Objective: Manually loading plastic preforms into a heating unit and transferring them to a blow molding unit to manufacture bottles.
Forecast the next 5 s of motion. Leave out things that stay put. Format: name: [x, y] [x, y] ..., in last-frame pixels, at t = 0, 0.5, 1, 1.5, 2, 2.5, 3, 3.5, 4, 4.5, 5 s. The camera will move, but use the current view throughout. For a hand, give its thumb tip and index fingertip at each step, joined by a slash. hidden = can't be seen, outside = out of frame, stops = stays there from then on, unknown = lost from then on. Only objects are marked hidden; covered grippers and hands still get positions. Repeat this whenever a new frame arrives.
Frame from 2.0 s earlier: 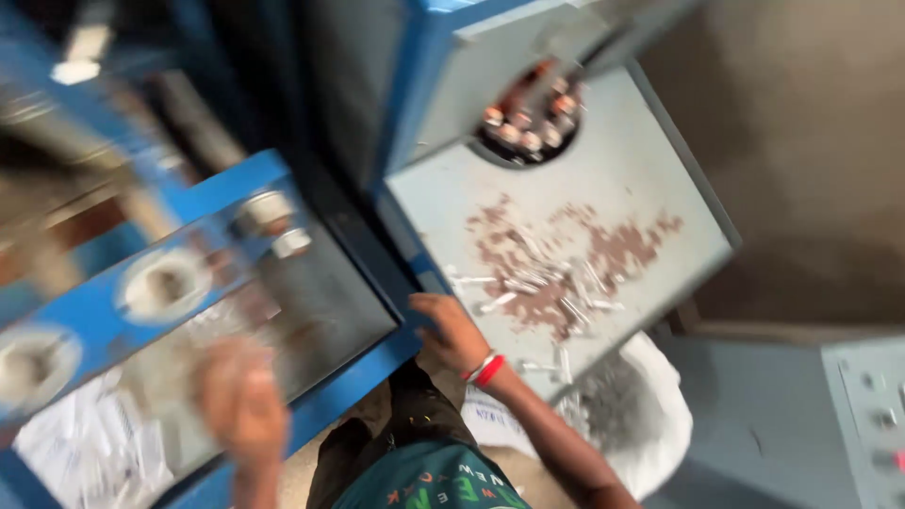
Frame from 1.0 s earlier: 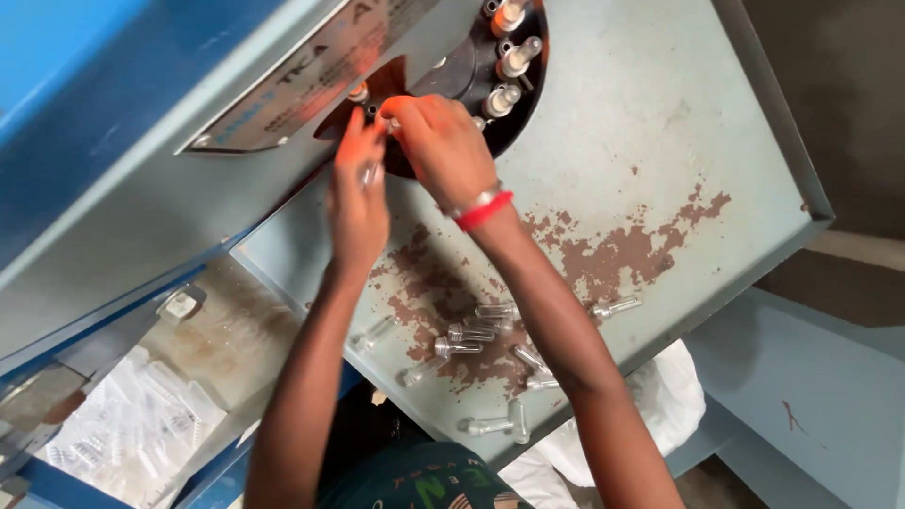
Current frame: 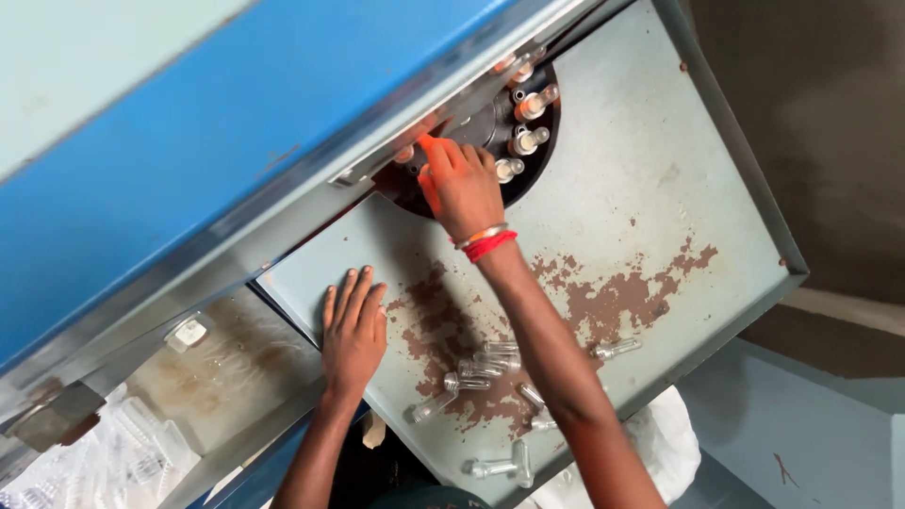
clear plastic preform: hidden hidden [340, 396] outside outside outside hidden hidden hidden hidden hidden
clear plastic preform: hidden hidden [383, 393] outside outside outside hidden hidden hidden hidden hidden
clear plastic preform: hidden hidden hidden [346, 326] [346, 326] [346, 326] [346, 326] [392, 210] hidden hidden hidden
clear plastic preform: hidden hidden hidden hidden hidden hidden hidden [480, 291] [396, 161] hidden hidden
left hand: [382, 310]/[380, 285] [379, 310]/[381, 290] [308, 483]/[304, 475] outside outside outside [340, 433]/[354, 416] [397, 218]/[398, 187] [406, 234]/[405, 192] [400, 286]/[398, 262] [402, 295]/[402, 265]
right hand: [423, 171]/[420, 140] [397, 142]/[401, 123] [392, 371]/[392, 345] outside outside outside [470, 394]/[455, 369] [475, 296]/[474, 280] [407, 176]/[409, 161] [404, 182]/[410, 170] [413, 133]/[421, 126]

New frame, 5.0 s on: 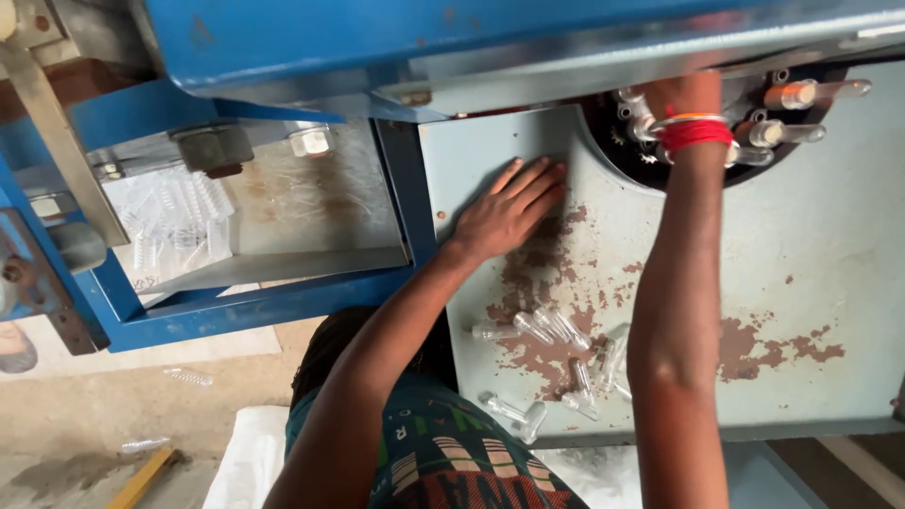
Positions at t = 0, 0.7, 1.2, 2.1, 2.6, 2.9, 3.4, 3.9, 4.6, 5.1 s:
clear plastic preform: hidden [648, 111] [394, 370] hidden hidden hidden hidden hidden hidden hidden
clear plastic preform: hidden [659, 127] [491, 329] hidden hidden hidden hidden hidden hidden hidden
clear plastic preform: [495, 332] [495, 332] [495, 332] [495, 332] [508, 276] [631, 72] hidden hidden hidden hidden
clear plastic preform: hidden hidden hidden hidden [577, 302] [612, 259] [649, 81] hidden hidden hidden
left hand: [540, 215]/[561, 186] [527, 202]/[554, 178] [382, 368]/[386, 338] [312, 370]/[323, 354] [502, 284]/[524, 271] [630, 120]/[660, 95] [569, 167]/[603, 121] [516, 228]/[538, 194] [378, 295]/[390, 275] [267, 438]/[265, 429]
right hand: [645, 60]/[654, 58] [650, 119]/[690, 86] [457, 340]/[474, 324] [459, 366]/[468, 342] [569, 323]/[585, 297] [602, 261]/[618, 245] [645, 99]/[659, 89] [638, 61]/[651, 32] [765, 37]/[783, 13] [359, 356]/[367, 331]

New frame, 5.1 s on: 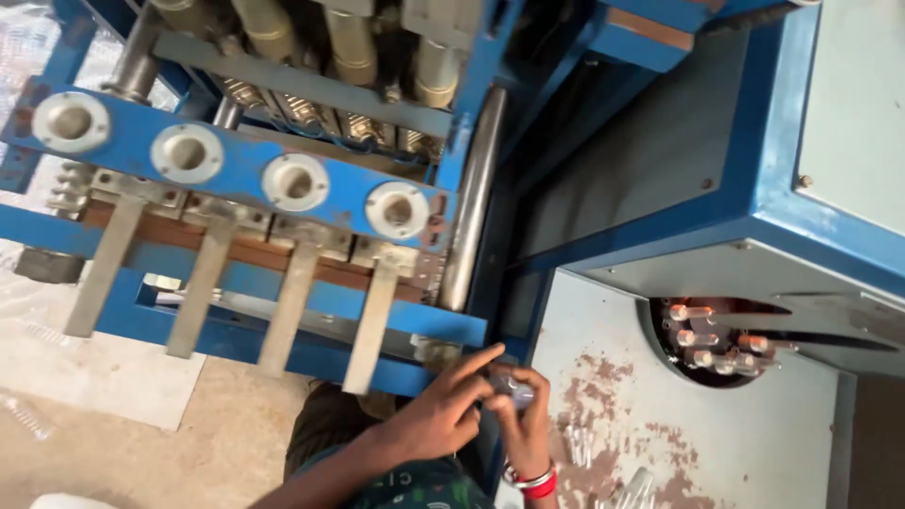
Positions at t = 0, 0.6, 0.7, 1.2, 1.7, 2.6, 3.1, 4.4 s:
clear plastic preform: [501, 385] [32, 12] [120, 169] [120, 169] hidden hidden hidden hidden
clear plastic preform: [519, 394] [218, 142] [221, 197] [221, 197] hidden hidden hidden hidden
clear plastic preform: hidden hidden hidden hidden hidden [657, 351] [686, 306] hidden
clear plastic preform: hidden hidden hidden hidden hidden [636, 452] [734, 357] hidden
left hand: [475, 410]/[482, 401] [32, 71]/[15, 40] [27, 72]/outside [92, 168]/[93, 154] [460, 434]/[477, 436] [657, 355]/[676, 350] [658, 331]/[681, 312] [589, 358]/[612, 352]
right hand: [515, 390]/[526, 374] [171, 169]/[155, 126] [207, 212]/[192, 183] [273, 217]/[274, 192] [520, 478]/[529, 455] [635, 457]/[645, 451] [723, 368]/[739, 355] [675, 305]/[680, 302]

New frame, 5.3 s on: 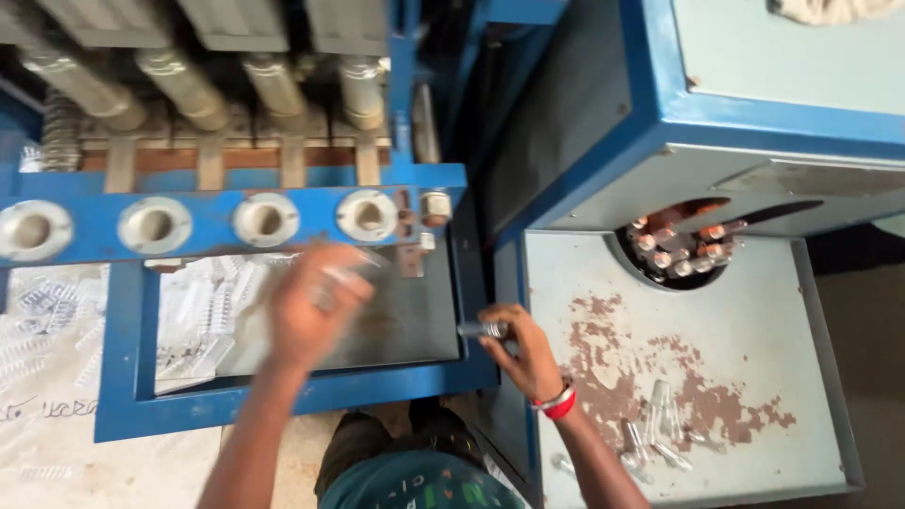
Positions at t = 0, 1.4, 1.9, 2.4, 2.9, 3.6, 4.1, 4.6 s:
clear plastic preform: hidden [655, 353] [674, 242] [659, 232] hidden hidden hidden hidden
clear plastic preform: hidden hidden hidden hidden hidden [650, 257] [48, 251] [183, 274]
clear plastic preform: hidden hidden hidden hidden hidden [674, 257] [332, 339] [224, 282]
left hand: [372, 285]/[364, 259] [620, 406]/[627, 402] [642, 229]/[640, 218] [593, 312]/[607, 291] [591, 313]/[604, 295] [530, 358]/[536, 349] [58, 238]/[71, 234] [134, 269]/[122, 251]
right hand: [488, 333]/[496, 310] [648, 358]/[658, 348] [674, 252]/[679, 236] [652, 231]/[661, 216] [624, 224]/[624, 218] [657, 258]/[656, 252] [330, 351]/[323, 323] [257, 292]/[251, 268]

